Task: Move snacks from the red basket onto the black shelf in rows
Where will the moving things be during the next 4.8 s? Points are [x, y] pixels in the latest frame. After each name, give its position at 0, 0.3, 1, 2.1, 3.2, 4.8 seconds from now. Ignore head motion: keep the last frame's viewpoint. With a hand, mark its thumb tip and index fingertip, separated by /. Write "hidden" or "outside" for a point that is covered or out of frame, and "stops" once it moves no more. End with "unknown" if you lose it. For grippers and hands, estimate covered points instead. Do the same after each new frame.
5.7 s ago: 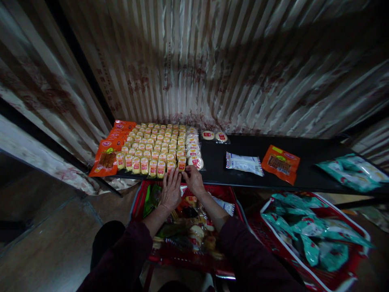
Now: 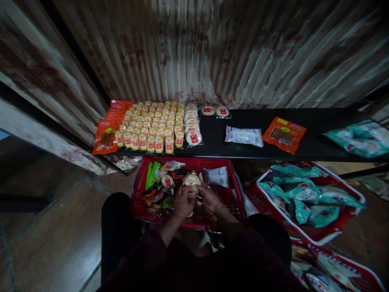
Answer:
round rice cracker pack with red label: [191, 182] [190, 190] [185, 193] [188, 190] [189, 191] [188, 183]
left hand: [191, 200]/[192, 188] [188, 200]/[190, 195] [182, 194]/[180, 191] [188, 195]/[185, 195] [186, 195]/[183, 193] [186, 188]/[181, 189]
right hand: [196, 187]/[195, 183] [196, 195]/[195, 188] [193, 197]/[192, 190] [192, 196]/[190, 190] [195, 195]/[193, 192] [195, 190]/[194, 185]

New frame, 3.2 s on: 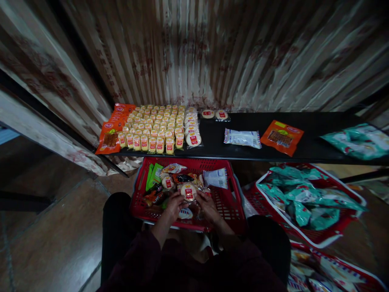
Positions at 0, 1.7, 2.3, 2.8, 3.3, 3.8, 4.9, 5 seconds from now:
round rice cracker pack with red label: [188, 191] [188, 184] [188, 181] [191, 181] [191, 180] [185, 181] stops
left hand: [185, 195]/[183, 194] [185, 189]/[181, 189] [186, 184]/[182, 184] unknown
right hand: [195, 195]/[193, 193] [194, 190]/[193, 186] [196, 184]/[195, 179] [196, 182]/[196, 179] [197, 180]/[196, 176] [188, 188]/[183, 183] [191, 185]/[188, 183] [191, 183]/[187, 183]

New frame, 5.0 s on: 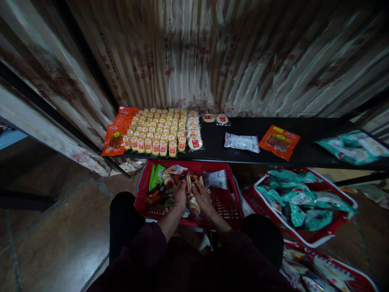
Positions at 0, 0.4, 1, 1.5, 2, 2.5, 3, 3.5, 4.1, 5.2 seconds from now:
round rice cracker pack with red label: [188, 183] [193, 183] [197, 171] [200, 158] [199, 151] [199, 148] [198, 147] [198, 147] [198, 146] [196, 144]
left hand: [185, 181]/[187, 181] [191, 189]/[188, 181] [194, 178]/[193, 172] [197, 165]/[194, 159] [196, 159]/[195, 150] [197, 158]/[194, 147] [196, 157]/[194, 146] [195, 157]/[192, 147] [196, 152]/[192, 143] [196, 158]/[194, 146]
right hand: [193, 184]/[189, 185] [199, 181]/[192, 182] [203, 172]/[201, 169] [205, 157]/[203, 155] [204, 150]/[203, 149] [203, 147]/[203, 146] [203, 146]/[203, 144] [203, 146]/[203, 144] [203, 145]/[202, 144] [200, 145]/[201, 143]

